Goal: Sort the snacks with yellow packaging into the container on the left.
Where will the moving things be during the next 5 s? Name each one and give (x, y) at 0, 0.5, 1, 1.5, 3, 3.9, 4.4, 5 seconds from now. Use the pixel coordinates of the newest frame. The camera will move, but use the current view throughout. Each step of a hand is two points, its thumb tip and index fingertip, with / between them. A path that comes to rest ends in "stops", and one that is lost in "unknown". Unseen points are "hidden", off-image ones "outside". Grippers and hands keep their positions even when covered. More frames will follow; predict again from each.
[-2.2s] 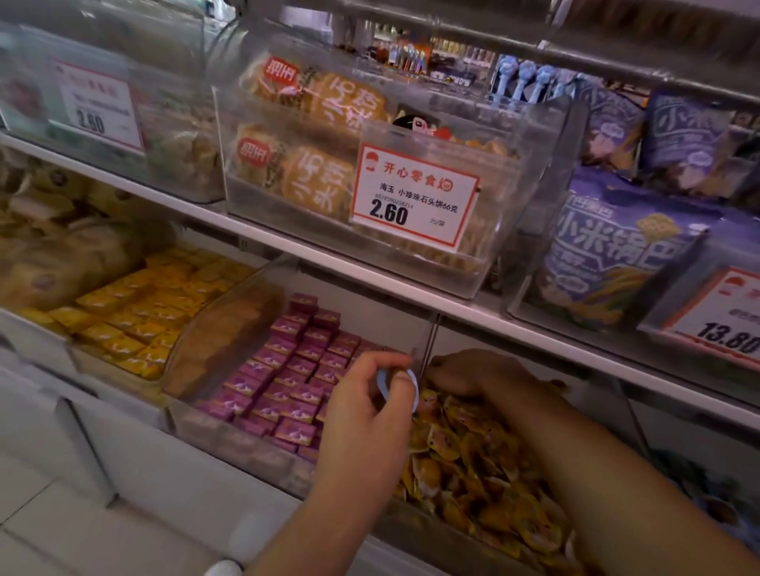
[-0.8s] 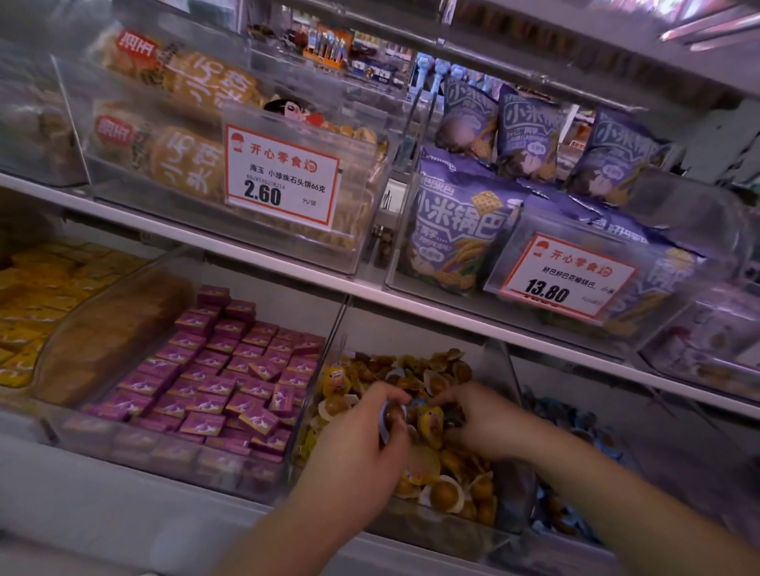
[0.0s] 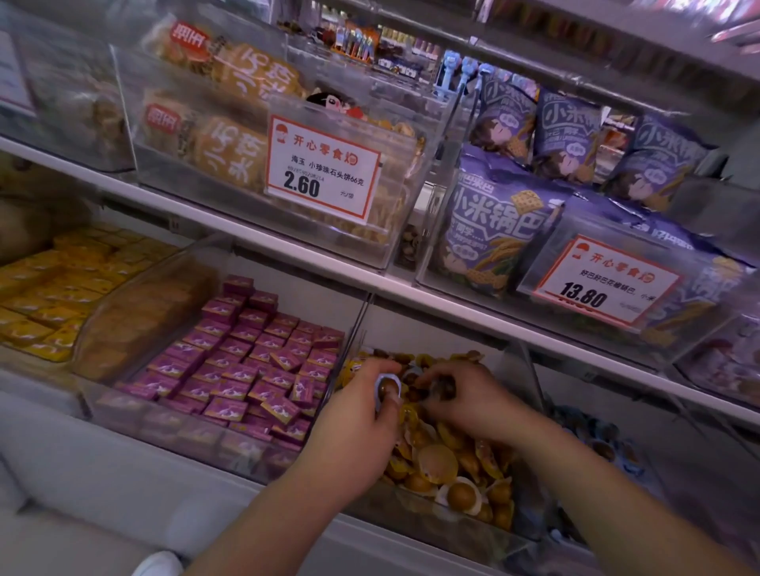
blue egg-shaped snack cup: hidden hidden hidden hidden (411, 381) (397, 359) (514, 408) hidden
blue egg-shaped snack cup: hidden hidden (495, 422) hidden (445, 402) (448, 393) hidden hidden
left hand: (396, 385)/(404, 367) (474, 425)/(493, 378) (461, 456)/(477, 426) (442, 444)/(436, 436) (415, 382)/(416, 366) (402, 364)/(407, 345) (519, 435)/(509, 380) (443, 441)/(431, 421)
right hand: (421, 402)/(416, 385) (466, 388)/(435, 393) (682, 489)/(666, 492) (439, 392)/(434, 388) (424, 375)/(408, 381) (442, 391)/(432, 384) (515, 398)/(496, 393) (572, 401)/(542, 383)

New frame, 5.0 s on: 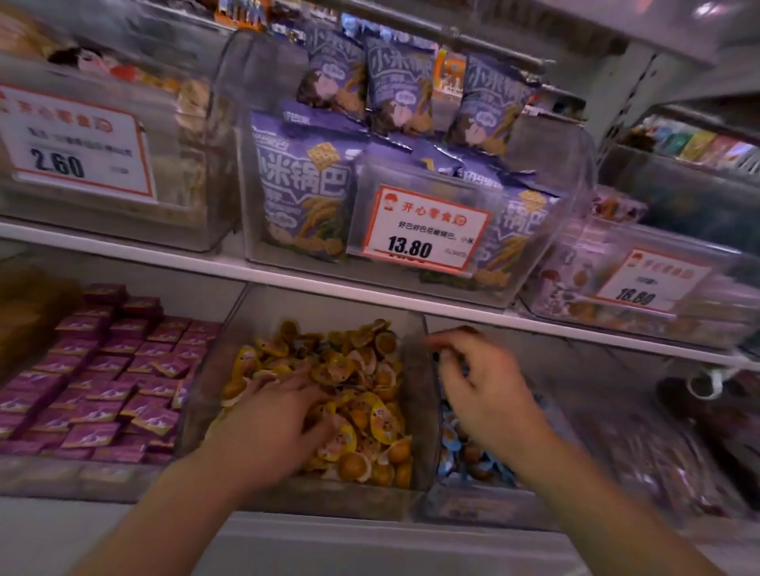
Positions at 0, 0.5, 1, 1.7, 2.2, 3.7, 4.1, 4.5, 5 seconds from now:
blue egg-shaped snack cup: hidden hidden hidden (318, 387) (313, 387) hidden (284, 375) (437, 411) hidden
blue egg-shaped snack cup: hidden hidden hidden hidden hidden (314, 391) (361, 357) hidden hidden
left hand: (337, 416)/(331, 398) (317, 427)/(311, 420) (314, 410)/(315, 399) (312, 405)/(322, 357) (293, 390)/(304, 371) (310, 419)/(327, 373) (301, 386)/(310, 346) (423, 421)/(401, 338) (363, 430)/(367, 406)
right hand: (443, 352)/(418, 340) (315, 402)/(316, 393) (310, 399)/(303, 375) (329, 378)/(319, 358) (343, 356)/(331, 344) (301, 398)/(293, 394) (352, 345)/(346, 345) (436, 377)/(420, 376) (515, 353)/(494, 343)

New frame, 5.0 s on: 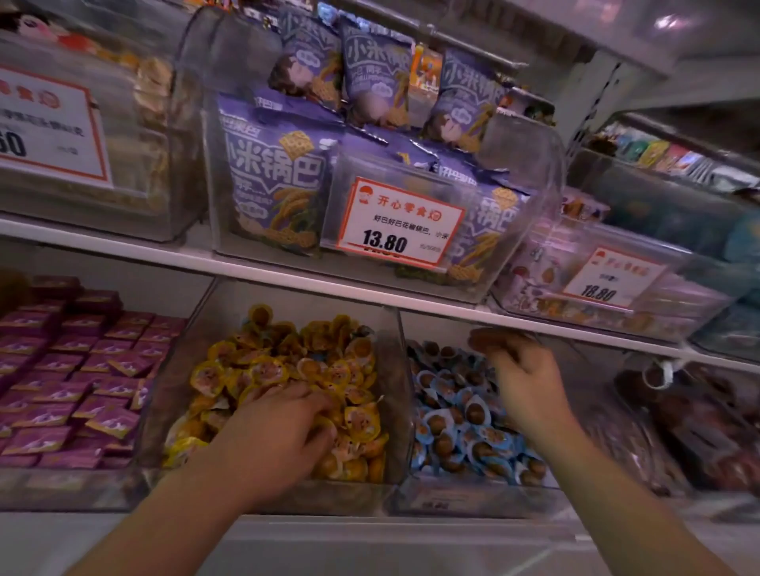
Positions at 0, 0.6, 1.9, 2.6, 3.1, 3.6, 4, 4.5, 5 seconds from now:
blue egg-shaped snack cup: hidden hidden hidden hidden (311, 385) (317, 385) (345, 349) (404, 342) hidden
blue egg-shaped snack cup: hidden hidden hidden hidden hidden hidden (287, 371) (379, 355) hidden
left hand: (337, 427)/(341, 402) (271, 405)/(271, 361) (288, 410)/(295, 363) (286, 411)/(290, 367) (259, 391)/(280, 366) (289, 397)/(289, 359) (283, 370)/(294, 346) (346, 350)/(356, 349) (335, 392)/(339, 386)
right hand: (487, 348)/(467, 338) (308, 326)/(330, 327) (315, 375)/(311, 387) (338, 471)/(340, 431) (307, 402)/(298, 378) (309, 383)/(304, 373) (337, 342)/(338, 357) (373, 344)/(369, 345) (527, 359)/(517, 350)

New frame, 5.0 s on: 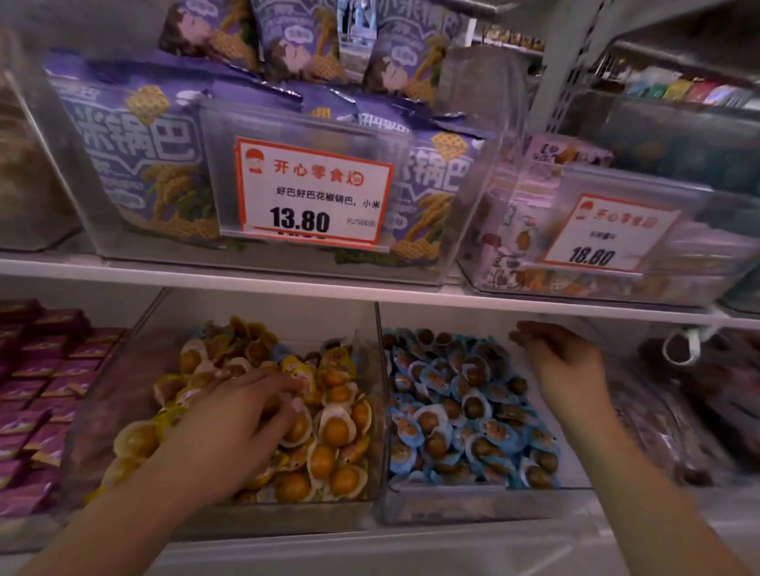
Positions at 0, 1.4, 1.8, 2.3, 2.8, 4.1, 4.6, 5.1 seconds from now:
blue egg-shaped snack cup: hidden hidden hidden (218, 349) (268, 393) (260, 489) (271, 458) (348, 413)
blue egg-shaped snack cup: hidden hidden hidden hidden hidden (242, 403) (224, 371) (330, 369)
left hand: (300, 399)/(310, 390) (202, 417)/(229, 380) (224, 421)/(240, 391) (209, 403)/(230, 384) (274, 419)/(275, 369) (237, 401)/(257, 377) (226, 380)/(236, 349) (329, 385)/(334, 345)
right hand: (525, 340)/(513, 331) (244, 355)/(275, 355) (203, 363)/(242, 354) (205, 343)/(206, 342) (279, 380)/(265, 374) (218, 496)/(231, 422) (272, 469)/(239, 434) (329, 364)/(313, 353)

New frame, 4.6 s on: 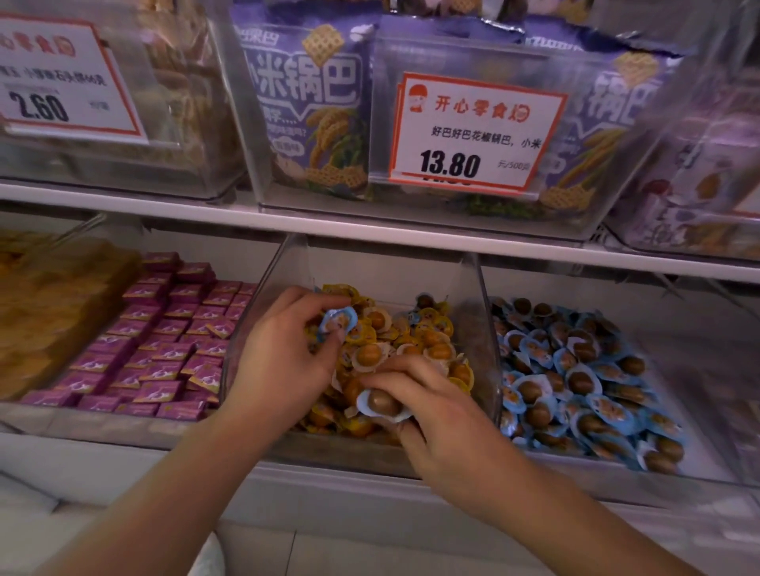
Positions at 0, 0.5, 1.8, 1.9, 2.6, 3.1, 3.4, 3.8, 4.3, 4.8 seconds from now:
blue egg-shaped snack cup: (384, 404) (469, 367) hidden hidden hidden hidden hidden hidden hidden hidden
blue egg-shaped snack cup: (337, 322) (451, 323) hidden hidden hidden hidden hidden hidden hidden hidden
blue egg-shaped snack cup: hidden hidden hidden hidden hidden (332, 332) (366, 327) (420, 318) (530, 335) (526, 344)
left hand: (339, 330)/(348, 302) (449, 339)/(454, 300) (447, 310)/(421, 300) (447, 309)/(426, 301) (413, 272)/(407, 295) (316, 284)/(348, 295) (323, 335)/(336, 298) (412, 330)/(418, 266) (422, 322)/(429, 300) (377, 328)/(371, 316)
right hand: (384, 414)/(355, 379) (452, 318)/(431, 308) (481, 323)/(487, 284) (481, 322)/(488, 284) (484, 326)/(482, 290) (454, 329)/(430, 307) (409, 386)/(399, 366) (429, 311)/(414, 295) (522, 319)/(514, 312) (516, 325)/(507, 315)

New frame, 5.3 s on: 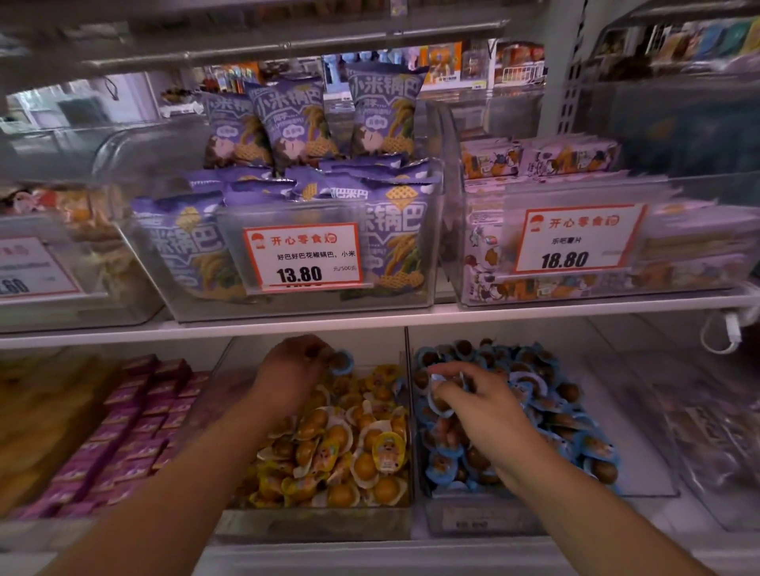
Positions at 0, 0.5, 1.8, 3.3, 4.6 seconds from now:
blue egg-shaped snack cup: (442, 393) (462, 384) hidden hidden hidden
blue egg-shaped snack cup: hidden hidden (380, 384) (388, 436) hidden
left hand: (327, 350)/(327, 357) (382, 350)/(394, 345) (365, 385)/(365, 370) (365, 406)/(392, 401) (210, 439)/(228, 381)
right hand: (435, 376)/(427, 370) (461, 368)/(453, 366) (389, 424)/(376, 369) (366, 455)/(361, 395) (326, 355)/(335, 359)

